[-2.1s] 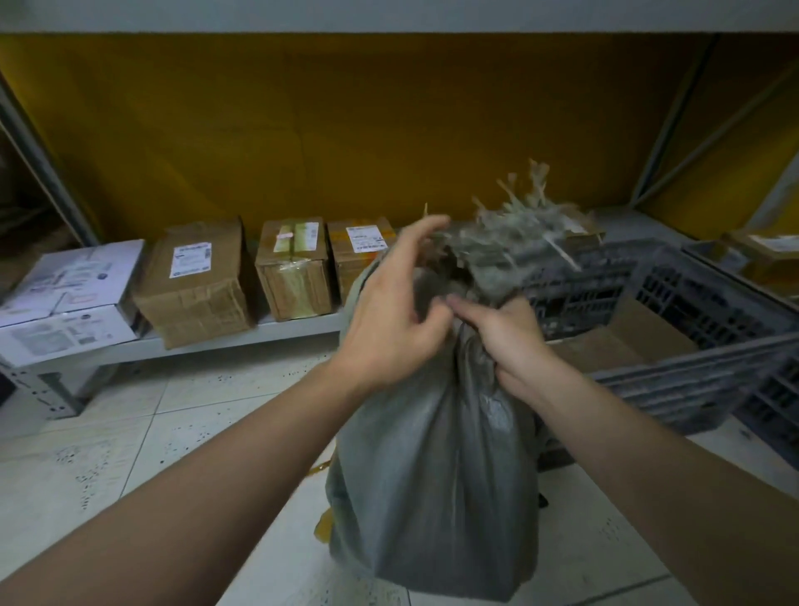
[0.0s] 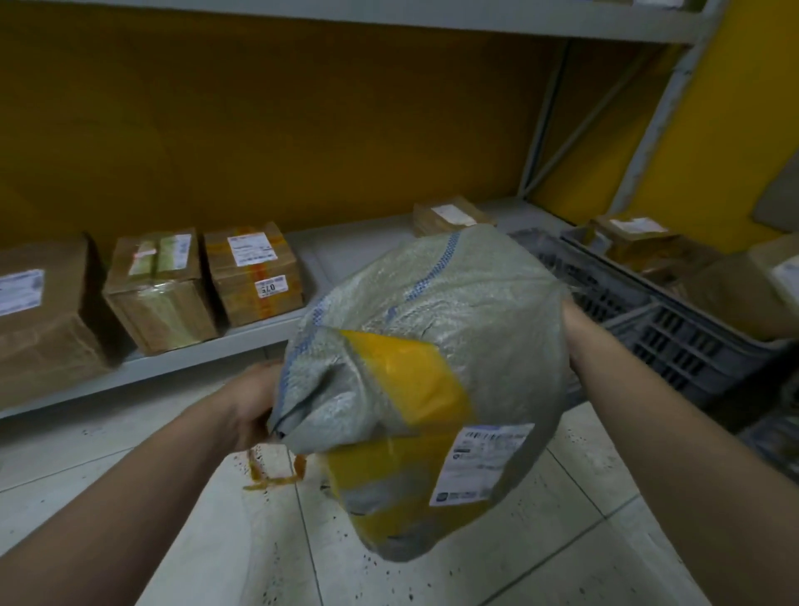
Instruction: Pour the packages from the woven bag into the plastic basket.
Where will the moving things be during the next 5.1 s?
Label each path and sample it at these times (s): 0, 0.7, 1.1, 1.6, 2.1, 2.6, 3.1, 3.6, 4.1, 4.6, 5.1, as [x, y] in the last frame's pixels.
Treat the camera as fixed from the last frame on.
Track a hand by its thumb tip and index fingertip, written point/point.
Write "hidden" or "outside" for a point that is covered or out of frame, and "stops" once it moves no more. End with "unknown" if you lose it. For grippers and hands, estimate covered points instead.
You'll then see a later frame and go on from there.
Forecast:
grey woven bag with yellow tape: [424, 381] [436, 348] [478, 267] [488, 245] [519, 210] [562, 117] [595, 71] [591, 83] [599, 59] [617, 30] outside
left hand: [322, 373]/[319, 390] [354, 244]/[365, 255] [426, 151]/[382, 137] [542, 240]/[448, 197] [445, 176]/[434, 178] outside/[481, 5] outside outside outside outside outside
right hand: [526, 288]/[518, 304] [436, 245]/[451, 161] [514, 160]/[539, 142] [558, 142]/[530, 100] [614, 97]/[606, 102] outside outside outside outside outside outside

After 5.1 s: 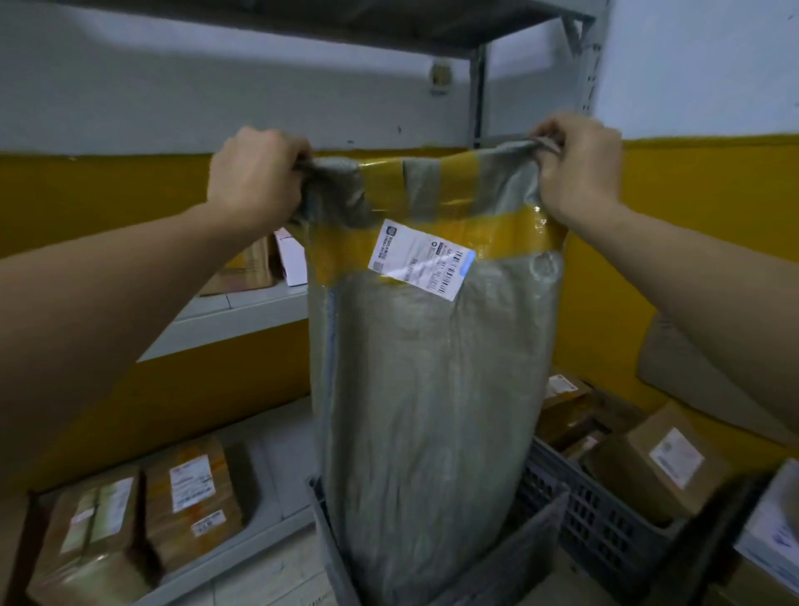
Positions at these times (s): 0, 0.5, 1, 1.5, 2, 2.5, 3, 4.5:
grey woven bag with yellow tape: [431, 369] [431, 402] [437, 338] [453, 333] [424, 353] [426, 331] [429, 319] [423, 391]
left hand: [293, 167]/[302, 165] [308, 240]/[319, 241] [272, 116]/[280, 112] [307, 163]/[312, 153] [280, 160]/[287, 154] [282, 150]/[286, 138] [278, 128]/[283, 117] [348, 368]/[304, 332]
right hand: [545, 143]/[538, 132] [499, 254]/[495, 223] [540, 131]/[540, 120] [538, 132]/[531, 124] [540, 149]/[534, 151] [530, 139]/[536, 146] [576, 110]/[557, 99] [520, 280]/[519, 253]

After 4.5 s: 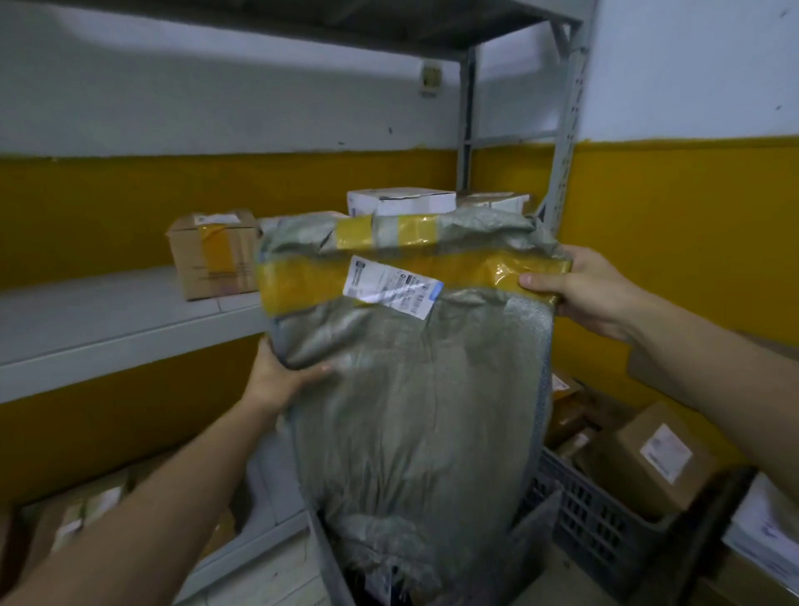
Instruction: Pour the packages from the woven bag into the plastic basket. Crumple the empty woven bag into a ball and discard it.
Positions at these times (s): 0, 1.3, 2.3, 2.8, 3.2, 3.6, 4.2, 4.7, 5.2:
grey woven bag with yellow tape: [418, 394] [402, 446] [345, 440] [299, 261] outside hidden hidden hidden hidden
left hand: [342, 371]/[297, 335] [257, 363]/[241, 345] [191, 363]/[188, 364] [123, 173]/[101, 199] outside unknown
right hand: [514, 281]/[512, 254] [532, 333]/[546, 320] [515, 308]/[509, 309] [452, 171]/[464, 164] outside unknown

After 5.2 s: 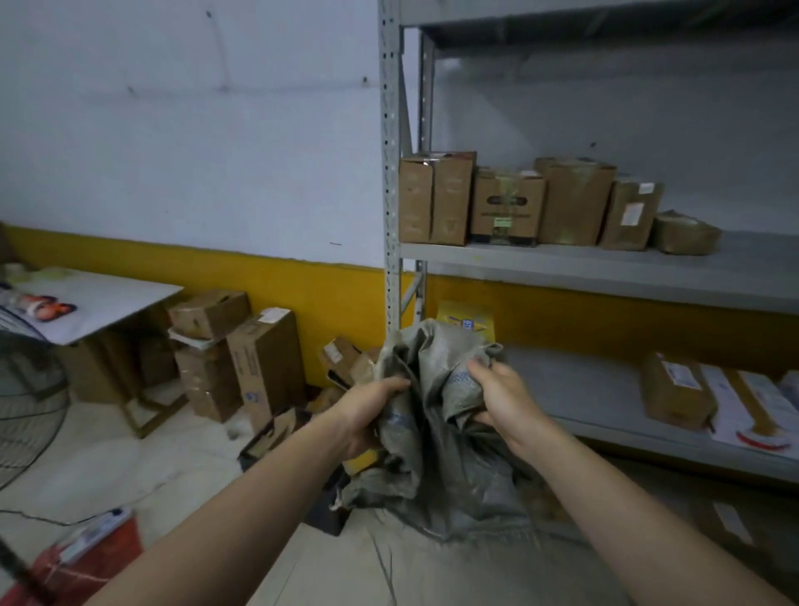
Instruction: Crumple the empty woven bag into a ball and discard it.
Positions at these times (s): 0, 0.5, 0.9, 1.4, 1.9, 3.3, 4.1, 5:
grey woven bag with yellow tape: [437, 431] [285, 379] [236, 388] [229, 387] [257, 405] [79, 364] [69, 349] [126, 290]
left hand: [412, 383]/[417, 391] [298, 356]/[314, 360] [204, 389]/[238, 319] [236, 379]/[243, 358] [249, 419]/[259, 389] [108, 382]/[108, 385] [106, 343]/[140, 345] [153, 303]/[150, 281]
right hand: [466, 360]/[452, 369] [342, 360]/[331, 338] [324, 317]/[313, 299] [304, 321]/[285, 296] [317, 327]/[300, 312] [95, 380]/[153, 328] [94, 392]/[89, 370] [143, 311]/[166, 275]

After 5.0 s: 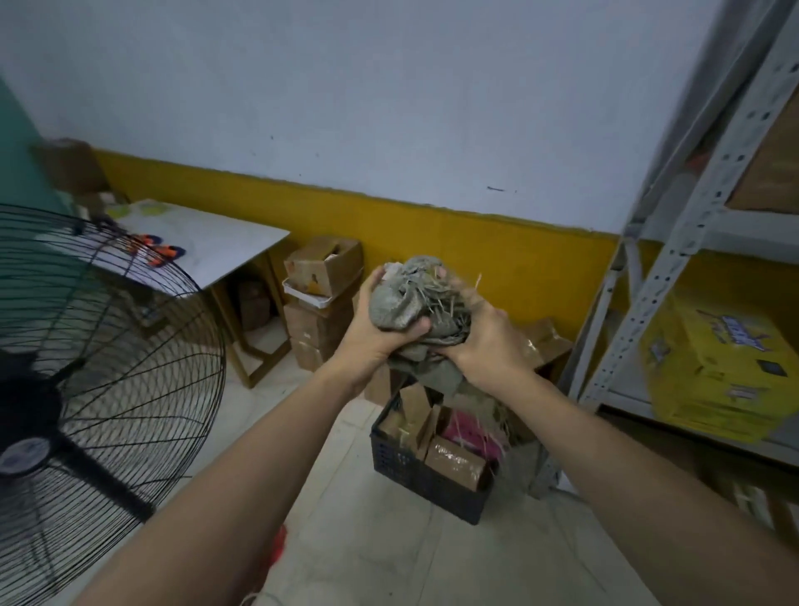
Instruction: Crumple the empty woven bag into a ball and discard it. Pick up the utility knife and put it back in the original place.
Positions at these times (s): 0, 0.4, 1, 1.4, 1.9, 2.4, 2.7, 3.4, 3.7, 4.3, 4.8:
grey woven bag with yellow tape: [419, 310] [359, 315] [345, 390] [367, 465] [368, 484] [365, 486] [367, 495] [367, 495] [367, 495] hidden hidden
left hand: [432, 323]/[396, 273] [359, 299]/[358, 287] [339, 401]/[337, 379] [360, 473]/[356, 458] [359, 497]/[355, 485] [360, 484]/[360, 473] [369, 467]/[365, 446] [382, 366]/[391, 336] [449, 386]/[461, 339] outside unknown
right hand: [417, 336]/[440, 269] [371, 343]/[390, 305] [353, 410]/[367, 369] [375, 480]/[381, 457] [384, 498]/[378, 475] [370, 502]/[375, 469] [376, 478]/[385, 447] [434, 372]/[466, 338] [486, 391]/[525, 345] unknown

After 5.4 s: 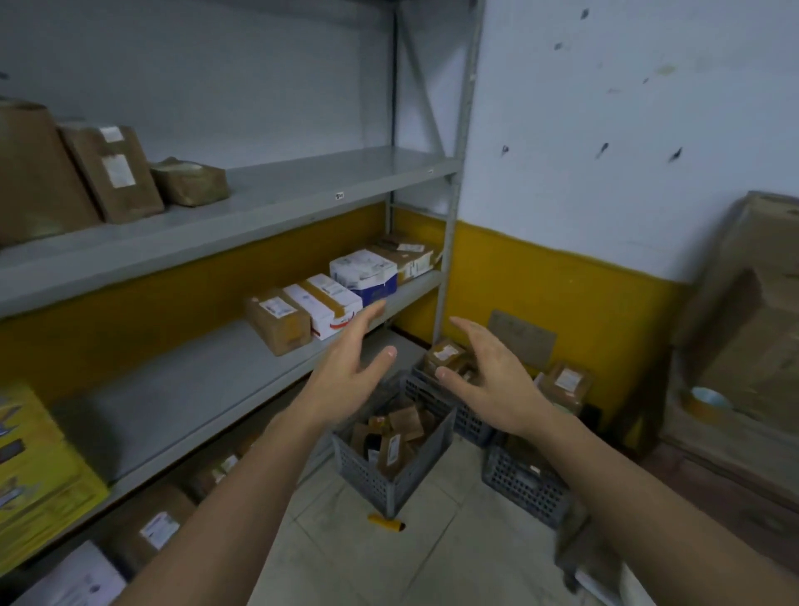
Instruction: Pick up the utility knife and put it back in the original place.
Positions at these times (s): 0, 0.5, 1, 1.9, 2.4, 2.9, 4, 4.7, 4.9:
yellow utility knife: [386, 522] [386, 522] [386, 522] [386, 522] [385, 521] [388, 523] [386, 401] [413, 286] [444, 283]
left hand: [396, 345]/[386, 300] [394, 302]/[377, 273] [385, 345]/[370, 325] [374, 484]/[376, 481] [373, 516]/[368, 503] [372, 517]/[371, 512] [370, 402]/[368, 395] [390, 282]/[389, 271] [422, 275]/[420, 263]
right hand: [434, 363]/[451, 311] [421, 310]/[425, 275] [404, 352]/[405, 316] [393, 482]/[396, 468] [393, 521]/[395, 511] [400, 524]/[399, 517] [401, 398]/[398, 388] [434, 292]/[435, 273] [461, 291]/[466, 272]

